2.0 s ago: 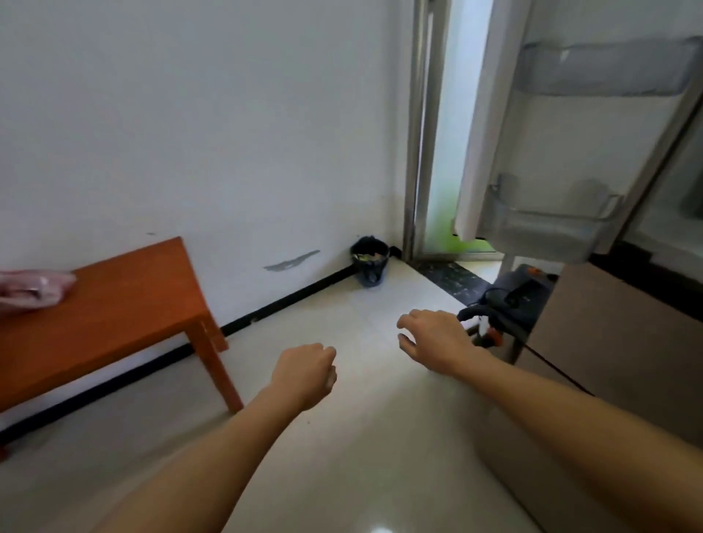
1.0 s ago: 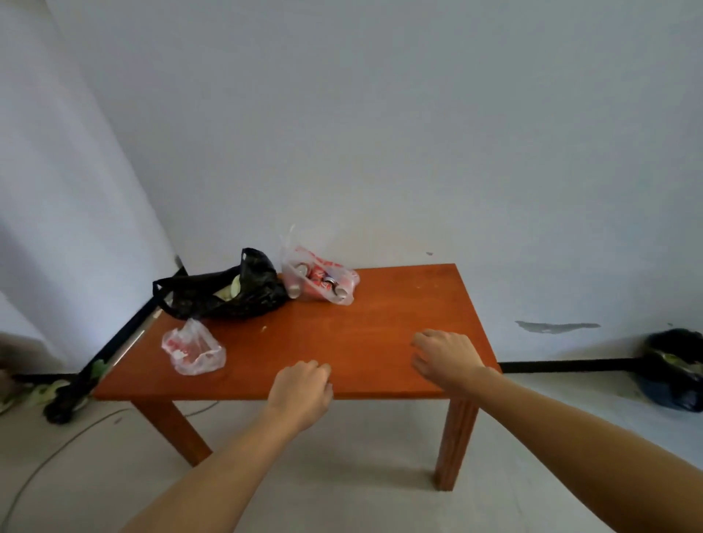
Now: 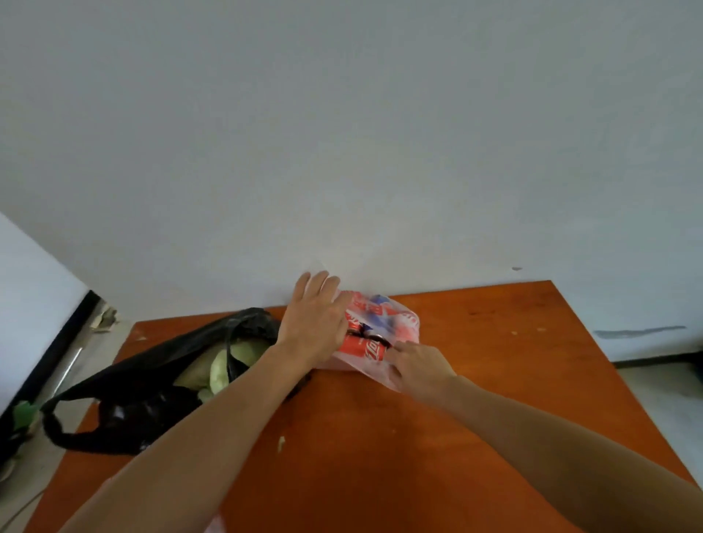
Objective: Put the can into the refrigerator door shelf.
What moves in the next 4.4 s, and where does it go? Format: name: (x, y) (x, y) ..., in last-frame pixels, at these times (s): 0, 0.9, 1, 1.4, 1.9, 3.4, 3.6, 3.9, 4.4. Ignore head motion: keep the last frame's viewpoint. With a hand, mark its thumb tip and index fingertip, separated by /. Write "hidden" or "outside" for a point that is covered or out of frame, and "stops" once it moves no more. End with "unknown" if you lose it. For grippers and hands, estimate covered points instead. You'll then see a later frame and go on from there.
red cola can: (362, 347) (369, 356) (371, 361) (371, 378) (353, 380) hidden hidden hidden hidden
red cola can: hidden (401, 335) (407, 340) (409, 358) (407, 382) hidden hidden hidden hidden
large translucent plastic bag with red print: (371, 335) (355, 347) (357, 346) (361, 350) (374, 341) stops
left hand: (344, 311)/(347, 290) (370, 370)/(362, 346) (367, 377)/(364, 347) (369, 390)/(368, 351) (357, 398)/(349, 358) unknown
right hand: (383, 362)/(381, 356) (392, 324)/(396, 311) (401, 329)/(406, 315) (421, 378)/(396, 334) (414, 401)/(401, 350) unknown

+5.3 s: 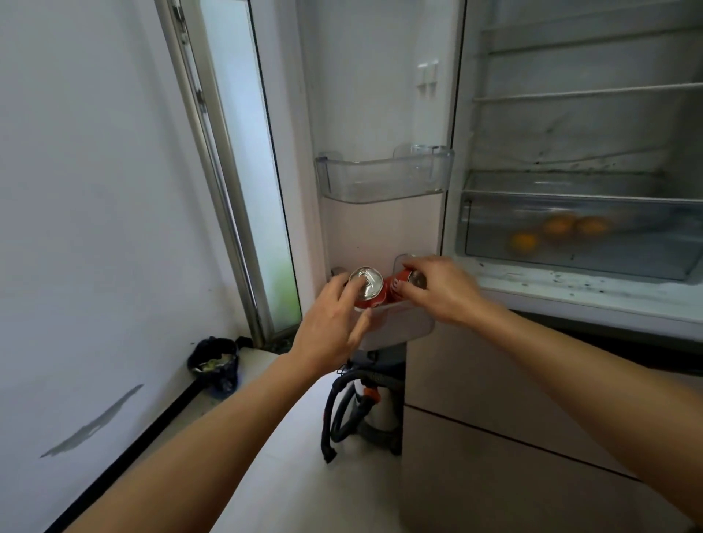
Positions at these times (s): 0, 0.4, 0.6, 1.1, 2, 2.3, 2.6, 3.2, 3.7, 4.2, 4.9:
left hand: (372, 310)/(364, 278) (198, 419)/(204, 403) outside unknown
right hand: (396, 283)/(402, 264) (243, 357)/(250, 339) (13, 514)/(38, 475) outside outside outside outside outside outside outside outside

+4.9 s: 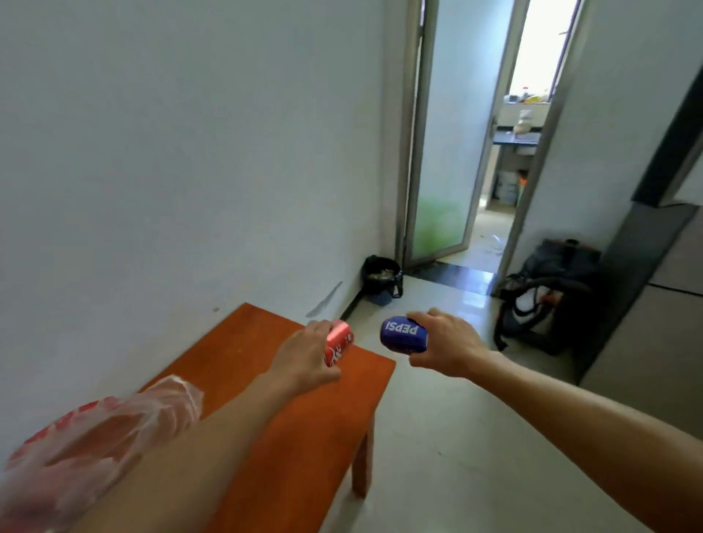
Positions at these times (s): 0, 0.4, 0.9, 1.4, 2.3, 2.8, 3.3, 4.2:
red cola can: (337, 343) (577, 328) outside outside outside outside outside hidden
blue Pepsi can: (404, 335) (671, 342) outside outside outside outside hidden hidden
left hand: (343, 370)/(336, 319) (597, 354)/(589, 309) outside outside outside outside (688, 227)/(662, 221) (315, 470)/(297, 470)
right hand: (406, 359)/(405, 315) (686, 366)/(684, 317) outside outside outside outside outside/(694, 171) (342, 381)/(324, 374)

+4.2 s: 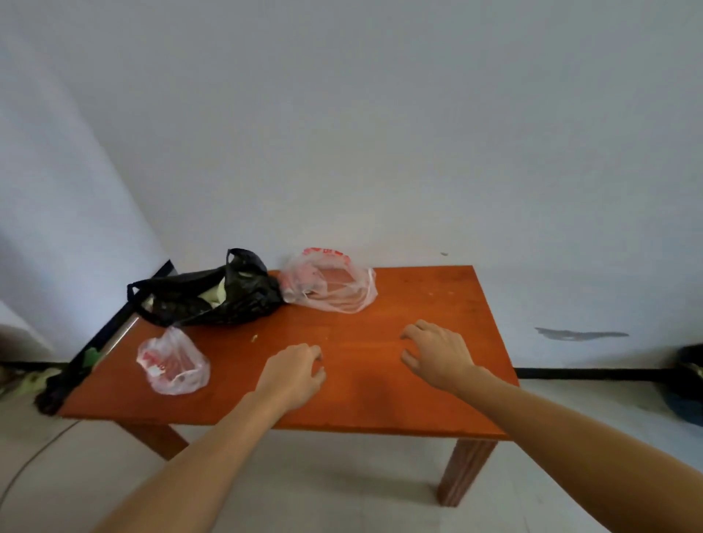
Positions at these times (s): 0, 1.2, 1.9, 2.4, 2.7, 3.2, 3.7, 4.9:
red cola can: hidden (284, 267) (284, 267) (284, 267) (284, 267) (284, 267) (299, 275) (298, 284)
red cola can: hidden (306, 276) (306, 276) (309, 279) (316, 277) (327, 285) (330, 290) (356, 310)
large translucent plastic bag with red print: (327, 281) (320, 272) (311, 286) (312, 282) (313, 285) (318, 284) (324, 293) (324, 293)
left hand: (325, 363)/(324, 354) (303, 279)/(321, 275) (276, 285)/(285, 271) (284, 273)/(284, 276) (282, 284)/(289, 278) (290, 269)/(284, 282) (302, 282)/(297, 284) (309, 312)/(313, 293)
right hand: (400, 347)/(399, 332) (327, 261)/(327, 255) (318, 273)/(316, 271) (300, 287)/(314, 268) (308, 284)/(319, 265) (322, 284)/(335, 272) (328, 289)/(340, 272) (346, 315)/(364, 309)

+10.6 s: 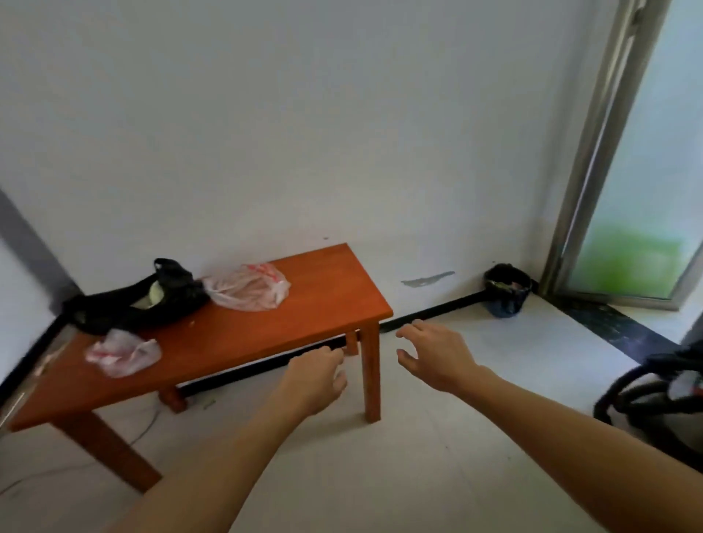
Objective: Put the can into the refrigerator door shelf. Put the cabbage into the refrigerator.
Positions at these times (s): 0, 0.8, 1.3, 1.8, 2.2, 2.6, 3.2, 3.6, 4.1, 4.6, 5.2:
black plastic bag: (137, 300) (137, 300) (137, 300) (137, 300) (134, 299) (154, 295) (180, 305) stops
green cabbage: (154, 293) (154, 293) (154, 293) (147, 289) (165, 299) (198, 297) (211, 295) (205, 300) (209, 315) (207, 327) (190, 332)
left hand: (347, 368)/(344, 357) (173, 322)/(171, 322) (104, 316)/(106, 319) (113, 299)/(115, 299) (128, 288)/(130, 284) (166, 274)/(165, 279) (189, 284)/(191, 289) (190, 280)/(190, 285) (197, 289)/(206, 293) (191, 296)/(198, 296) (176, 300)/(189, 304)
right hand: (393, 345)/(394, 332) (210, 288)/(210, 282) (136, 289)/(137, 286) (127, 282)/(129, 278) (146, 288)/(149, 281) (191, 286)/(197, 274) (188, 278)/(219, 275) (182, 295)/(206, 279) (205, 287)/(214, 291) (211, 302)/(220, 302) (180, 303)/(203, 308)

